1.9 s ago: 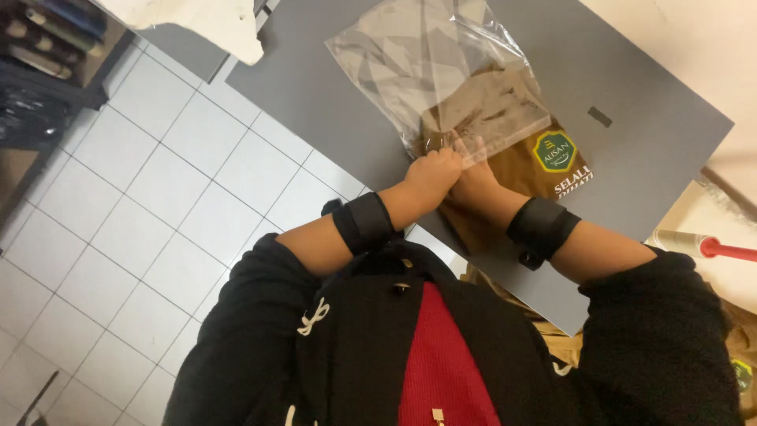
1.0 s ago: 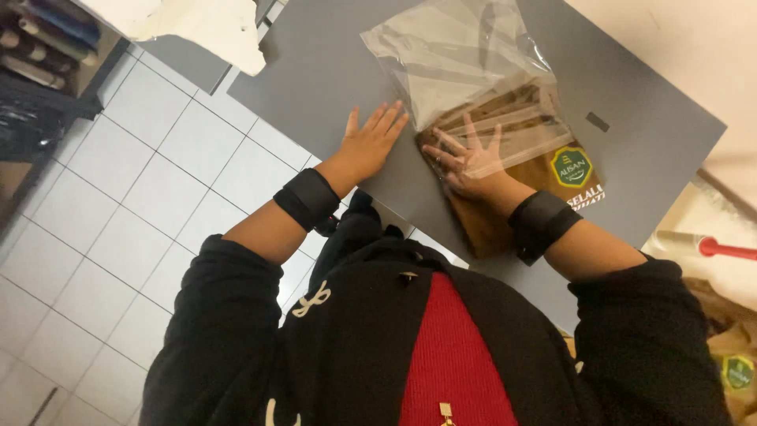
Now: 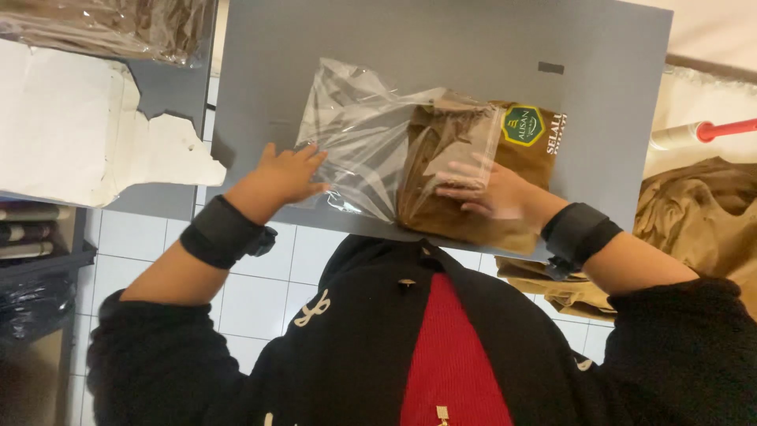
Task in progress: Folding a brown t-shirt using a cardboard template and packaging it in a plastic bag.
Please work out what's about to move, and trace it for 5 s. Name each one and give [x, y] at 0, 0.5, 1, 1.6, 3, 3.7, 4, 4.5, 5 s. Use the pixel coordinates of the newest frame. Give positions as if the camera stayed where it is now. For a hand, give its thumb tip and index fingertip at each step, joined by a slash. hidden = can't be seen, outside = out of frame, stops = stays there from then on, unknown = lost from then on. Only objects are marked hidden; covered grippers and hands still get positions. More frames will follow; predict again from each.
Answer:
folded brown t-shirt: [479, 172] [493, 174] [494, 177] [490, 175] [489, 154] [599, 118] [585, 65] [542, 54] [562, 30]
clear plastic bag: [396, 148] [406, 156] [405, 164] [390, 154] [414, 122] [450, 145] [484, 127] [480, 126] [497, 93]
left hand: [325, 187]/[323, 149] [405, 100]/[411, 77] [427, 107]/[421, 90] [447, 104]/[449, 96] [461, 225]/[472, 196] [587, 108]/[588, 91] [536, 45]/[548, 32] [459, 55]/outside outside
right hand: [465, 207]/[442, 190] [480, 152]/[471, 117] [475, 160]/[464, 119] [486, 181]/[480, 136] [561, 139]/[567, 98] [590, 182]/[580, 132] [599, 160]/[597, 131] [591, 98]/[659, 52] [683, 73]/outside

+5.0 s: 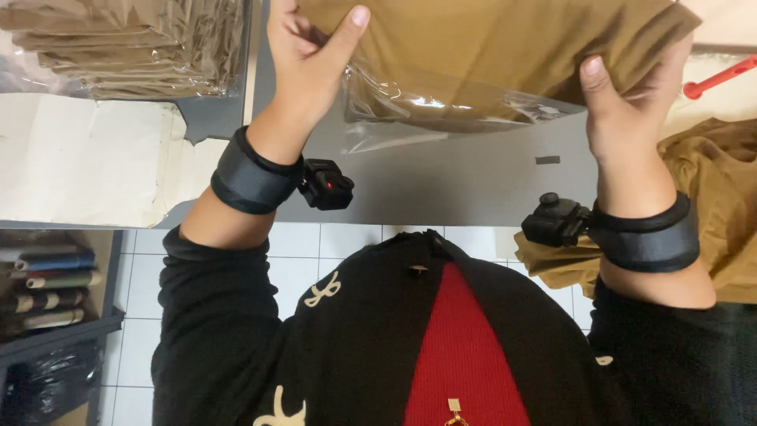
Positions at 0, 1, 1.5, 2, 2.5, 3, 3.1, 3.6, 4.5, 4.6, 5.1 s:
folded brown t-shirt: [491, 53] [460, 80] [439, 121] [480, 50] [442, 117] [441, 116] [446, 131] [439, 141] [444, 127] [445, 129] [429, 117]
clear plastic bag: [450, 109] [397, 96] [442, 89] [491, 43] [454, 122] [456, 120] [460, 131] [458, 142] [461, 128] [460, 129] [442, 112]
left hand: [360, 17]/outside outside/[356, 19] [339, 9]/[346, 22] unknown
right hand: [594, 73]/[671, 16] [494, 136]/[506, 101] [542, 68]/[553, 54] outside/[628, 2] [549, 196]/[552, 194] [501, 199]/[505, 200] [521, 186]/[524, 188] [519, 121]/[544, 108] [500, 105]/[526, 94] [503, 103]/[531, 86] [539, 182]/[551, 186]

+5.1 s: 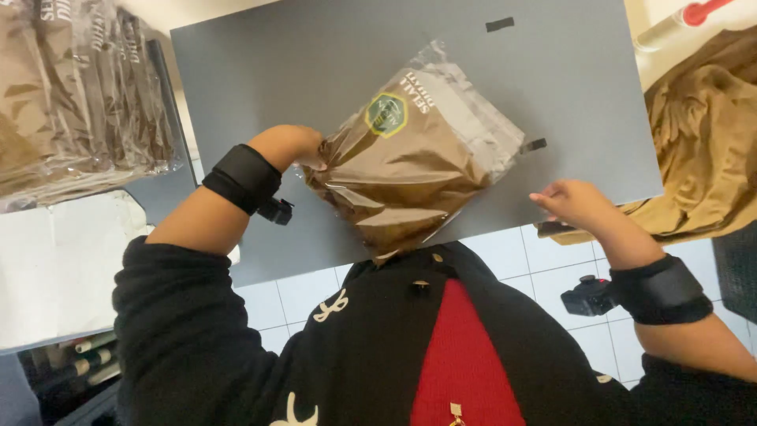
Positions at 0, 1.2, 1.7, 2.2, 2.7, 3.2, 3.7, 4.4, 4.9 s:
folded brown t-shirt: [402, 160] [412, 126] [363, 201] [373, 201] [377, 195] [383, 182] [360, 216] [303, 237] outside
clear plastic bag: [414, 151] [420, 117] [367, 212] [375, 208] [377, 198] [383, 183] [362, 219] [303, 238] outside
left hand: [326, 165]/[319, 147] [298, 100]/[297, 95] [330, 282]/[335, 276] [340, 280]/[342, 273] [342, 240]/[342, 241] [339, 225]/[326, 217] [340, 213]/[318, 201] [218, 311]/[193, 303] [167, 346]/[160, 344]
right hand: [532, 196]/[546, 195] [558, 89]/[582, 87] [466, 253]/[466, 247] [479, 246]/[479, 245] [479, 195]/[484, 203] [473, 200]/[467, 193] [405, 261]/[398, 231] [366, 154]/[353, 130] outside

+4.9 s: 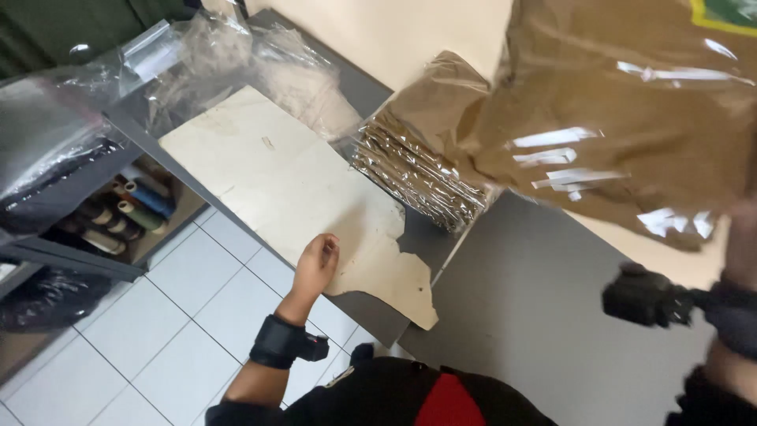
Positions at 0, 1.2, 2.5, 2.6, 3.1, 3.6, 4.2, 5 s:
folded brown t-shirt: [621, 106] [482, 62] [480, 45] [481, 46] [484, 45] [501, 55] [501, 55] hidden
clear plastic bag: [621, 106] [482, 62] [480, 45] [481, 46] [484, 45] [501, 55] [501, 55] hidden
left hand: [339, 249]/[336, 241] [337, 181]/[342, 169] [478, 148]/[509, 127] [481, 148]/[502, 138] [488, 148]/[500, 143] [461, 188]/[493, 185] [407, 290]/[434, 288] [461, 320]/[483, 305]
right hand: [720, 106]/[717, 96] [550, 70]/[563, 62] [541, 66]/[535, 73] [541, 64]/[538, 70] [554, 65]/[553, 61] [532, 150]/[528, 136] outside/[512, 425] outside

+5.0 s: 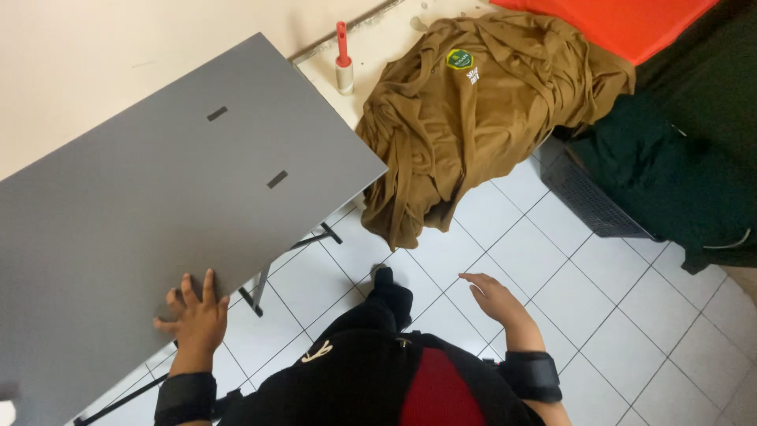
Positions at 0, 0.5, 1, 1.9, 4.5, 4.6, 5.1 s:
unfolded brown long-sleeve shirt: [473, 106] [473, 106] [465, 117] [447, 137] [269, 152] [257, 149] [276, 183]
left hand: [227, 299]/[212, 274] [245, 333]/[222, 307] [302, 327]/[279, 312] [421, 217]/[410, 197] outside [1, 174]/outside [204, 299]/[189, 262]
right hand: [473, 286]/[462, 274] [470, 159]/[459, 147] [451, 49]/[446, 28] [510, 40]/[510, 40] unknown

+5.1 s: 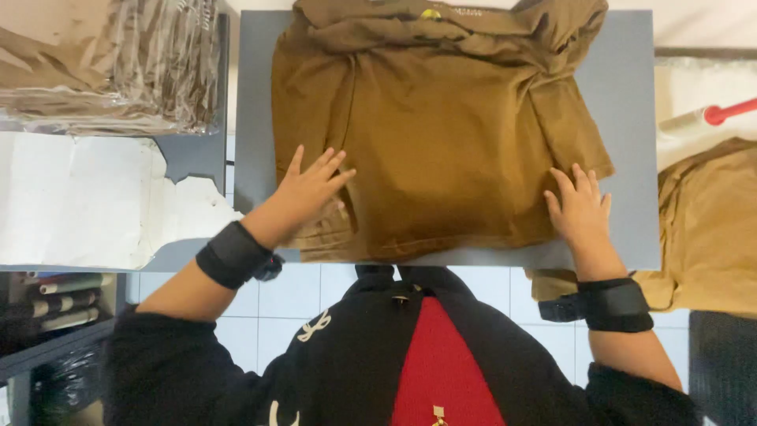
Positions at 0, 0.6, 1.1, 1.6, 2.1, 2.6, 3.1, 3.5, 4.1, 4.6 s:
unfolded brown long-sleeve shirt: [438, 130] [447, 159] [453, 143] [429, 149] [422, 153] [459, 167] [452, 172] [449, 171] [452, 169] [456, 166]
lint roller with red handle: [712, 116] [712, 116] [712, 116] [712, 116] [670, 202] [629, 218] [487, 240] [590, 237] [640, 242] [424, 221]
left hand: [339, 207]/[352, 171] [243, 211]/[233, 195] [340, 232]/[332, 203] [316, 235]/[309, 207] [316, 235]/[306, 203] [349, 258]/[337, 210] [361, 261]/[339, 200] stops
right hand: [547, 196]/[556, 169] [573, 237]/[589, 214] [627, 195]/[638, 176] outside/[753, 156] [673, 241]/[657, 240] [614, 252]/[616, 251] [491, 280]/[493, 268] [572, 265]/[579, 257] [619, 263]/[630, 255] [448, 261]/[440, 248]

